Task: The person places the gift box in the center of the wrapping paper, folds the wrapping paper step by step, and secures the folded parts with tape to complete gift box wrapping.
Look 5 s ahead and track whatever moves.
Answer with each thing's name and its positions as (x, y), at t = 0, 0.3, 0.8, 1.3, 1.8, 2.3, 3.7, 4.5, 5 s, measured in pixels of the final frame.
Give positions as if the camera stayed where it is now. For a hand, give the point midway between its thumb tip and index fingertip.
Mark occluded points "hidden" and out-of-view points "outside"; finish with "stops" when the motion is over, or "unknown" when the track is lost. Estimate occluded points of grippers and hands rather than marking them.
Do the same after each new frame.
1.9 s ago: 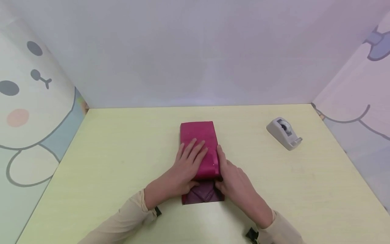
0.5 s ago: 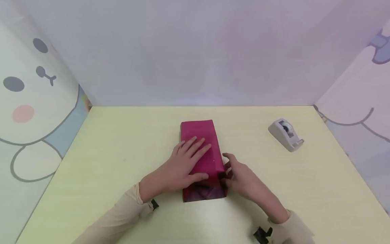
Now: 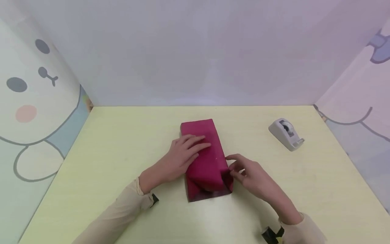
magenta wrapping paper: (204, 158) (203, 157) (201, 157) (202, 156) (202, 156) (196, 161) (192, 164) (191, 162) (193, 160)
red gift box: hidden hidden (210, 152) (207, 153) (204, 154) (201, 155) (209, 152) (199, 154) (199, 154)
left hand: (204, 152) (198, 144) (198, 143) (198, 144) (195, 147) (164, 153) (198, 163) (193, 160) (192, 159)
right hand: (229, 167) (224, 170) (219, 163) (215, 168) (222, 165) (219, 165) (231, 155) (221, 163) (207, 175)

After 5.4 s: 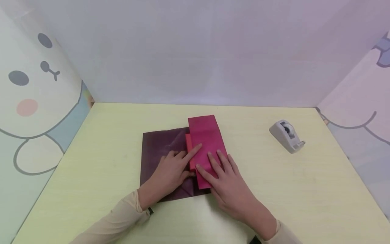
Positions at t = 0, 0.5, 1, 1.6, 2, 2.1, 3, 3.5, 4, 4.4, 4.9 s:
magenta wrapping paper: (191, 159) (192, 159) (193, 159) (187, 160) (186, 158) (187, 158) (206, 156) stops
left hand: (196, 160) (195, 160) (197, 160) (144, 149) (142, 140) (147, 132) (205, 121) (208, 125) (209, 126) (189, 141) (204, 148)
right hand: (203, 179) (234, 144) (218, 150) (216, 150) (216, 151) (215, 151) (216, 151) (219, 147) (217, 150) (220, 151) (221, 152)

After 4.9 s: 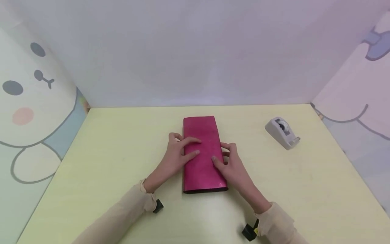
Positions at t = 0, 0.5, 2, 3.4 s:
gray tape dispenser: (282, 132) (280, 130) (273, 136) (273, 135)
right hand: (217, 152) (268, 132) (282, 142) (279, 158)

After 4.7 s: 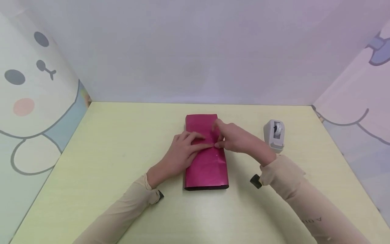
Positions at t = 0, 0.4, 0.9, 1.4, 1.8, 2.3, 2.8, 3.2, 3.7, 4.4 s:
left hand: (206, 149) (206, 150) (207, 148) (208, 162) (206, 164) (203, 162) (207, 162) stops
right hand: (215, 140) (221, 144) (221, 139) (219, 154) (214, 161) (216, 160) (216, 162) (213, 164) (213, 162) (227, 182)

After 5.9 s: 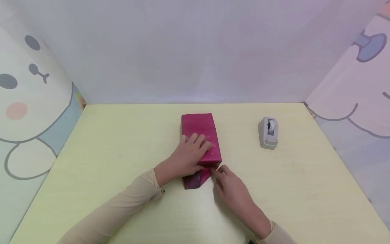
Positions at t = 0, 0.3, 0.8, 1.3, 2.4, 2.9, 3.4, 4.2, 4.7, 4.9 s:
right hand: (214, 178) (213, 183) (219, 179) (215, 185) (221, 172) (221, 170) (222, 170) (216, 184) (213, 181) (221, 162)

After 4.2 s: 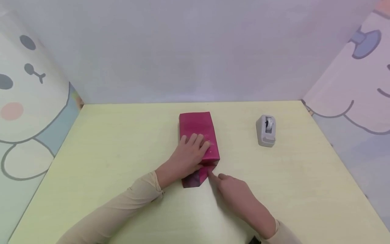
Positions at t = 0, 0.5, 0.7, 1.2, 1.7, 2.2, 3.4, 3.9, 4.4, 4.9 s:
left hand: (205, 158) (205, 158) (205, 159) (196, 151) (178, 168) (186, 178) (192, 170) (195, 167) (198, 164) (201, 161)
right hand: (214, 182) (211, 179) (219, 160) (214, 160) stops

